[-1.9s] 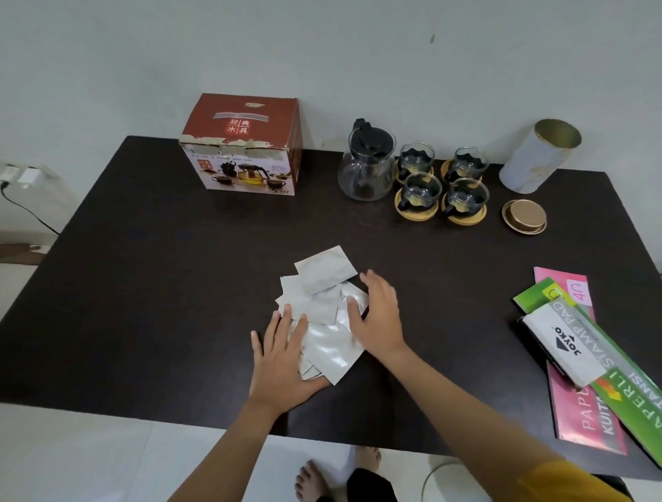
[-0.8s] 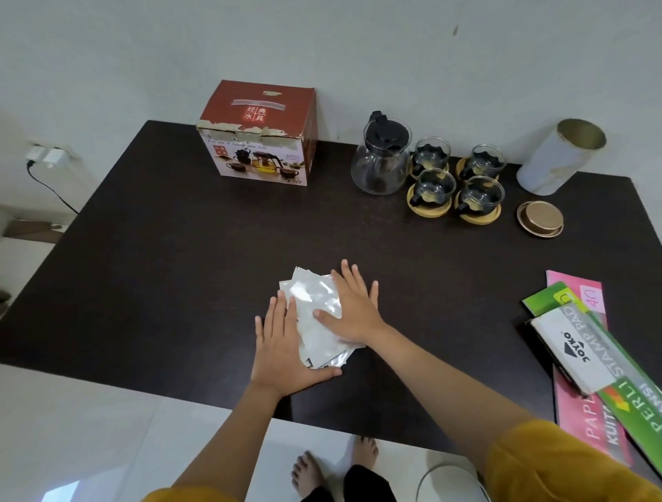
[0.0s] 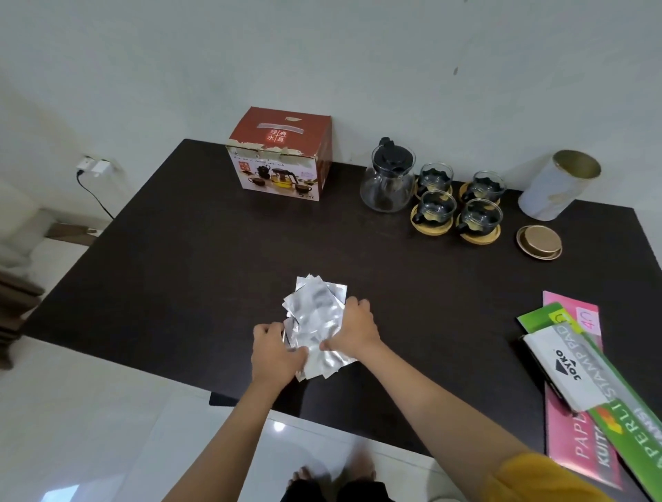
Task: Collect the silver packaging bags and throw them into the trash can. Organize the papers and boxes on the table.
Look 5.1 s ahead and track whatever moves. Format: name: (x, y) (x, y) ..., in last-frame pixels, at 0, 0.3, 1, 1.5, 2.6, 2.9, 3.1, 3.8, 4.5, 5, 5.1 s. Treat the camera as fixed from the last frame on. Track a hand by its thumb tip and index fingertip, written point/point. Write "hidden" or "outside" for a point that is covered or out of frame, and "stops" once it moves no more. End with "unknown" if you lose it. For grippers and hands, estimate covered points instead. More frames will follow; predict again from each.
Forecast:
bunch of silver foil bags: (316, 325) (314, 324) (325, 326) (406, 346) outside outside outside stops
green Paperline receipt book: (603, 391) (603, 391) (603, 391) (603, 391) (603, 391) (603, 391) (603, 391) (603, 391) (593, 396) (582, 393) (579, 392)
pink Paperline receipt book: (574, 406) (574, 406) (574, 406) (574, 406) (574, 406) (574, 406) (574, 406) (574, 406) (574, 406) (557, 395) (551, 398)
white Joyko stamp pad box: (570, 367) (570, 367) (570, 367) (570, 367) (570, 367) (570, 367) (570, 367) (570, 367) (572, 366) (582, 350) (578, 350)
left hand: (303, 350)/(291, 336) (304, 342)/(295, 330) (301, 339)/(302, 320) (383, 356)/(389, 333) outside outside outside outside (556, 364)/(520, 339) (579, 361)/(537, 327) (576, 361)/(537, 327)
right hand: (318, 346)/(343, 311) (319, 336)/(333, 329) (318, 351)/(331, 325) (395, 376)/(408, 358) outside outside outside outside (614, 409)/(633, 395) (599, 407)/(625, 391) (605, 412)/(626, 394)

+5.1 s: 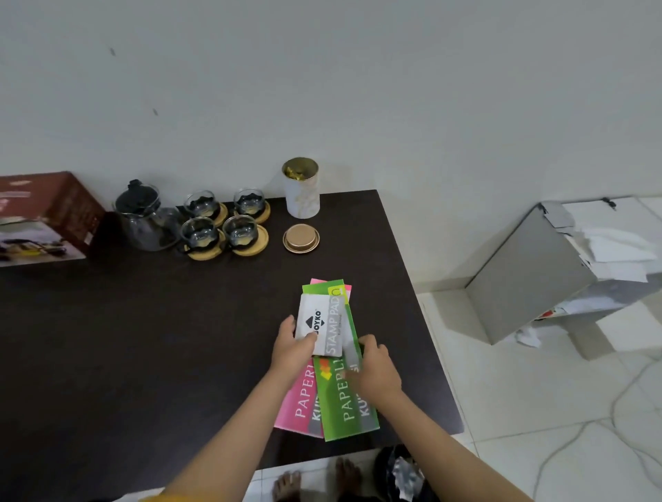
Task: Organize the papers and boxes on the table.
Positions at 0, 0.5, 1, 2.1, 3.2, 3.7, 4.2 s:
green Paperline receipt book: (337, 358) (335, 351) (325, 360) (323, 351) stops
pink Paperline receipt book: (306, 375) (306, 376) (294, 391) (294, 366) hidden hidden hidden
white Joyko stamp pad box: (320, 325) (316, 321) (320, 324) (323, 314) stops
left hand: (311, 336)/(291, 316) (308, 377)/(298, 354) (321, 372)/(293, 341) (304, 436)/(297, 388) (296, 424)/(303, 396) (298, 424)/(303, 393) (307, 430)/(303, 396)
right hand: (340, 370)/(358, 348) (342, 363)/(358, 344) (343, 364)/(353, 349) (327, 438)/(335, 387) (329, 419)/(334, 394) (328, 423)/(333, 391) (324, 425)/(334, 390)

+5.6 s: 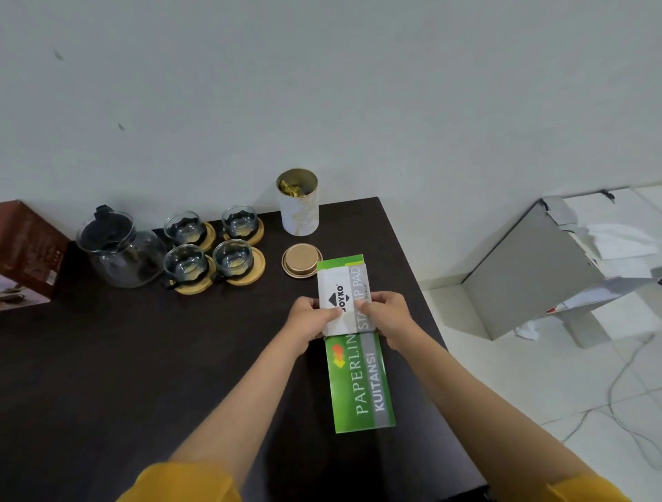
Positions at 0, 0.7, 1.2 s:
green Paperline receipt book: (354, 342) (371, 249) (370, 253)
white Joyko stamp pad box: (345, 299) (361, 218) (356, 212)
left hand: (340, 309)/(326, 305) (359, 224)/(349, 228) (354, 218)/(349, 220)
right hand: (358, 304)/(357, 303) (372, 218)/(373, 224) (368, 211)/(370, 214)

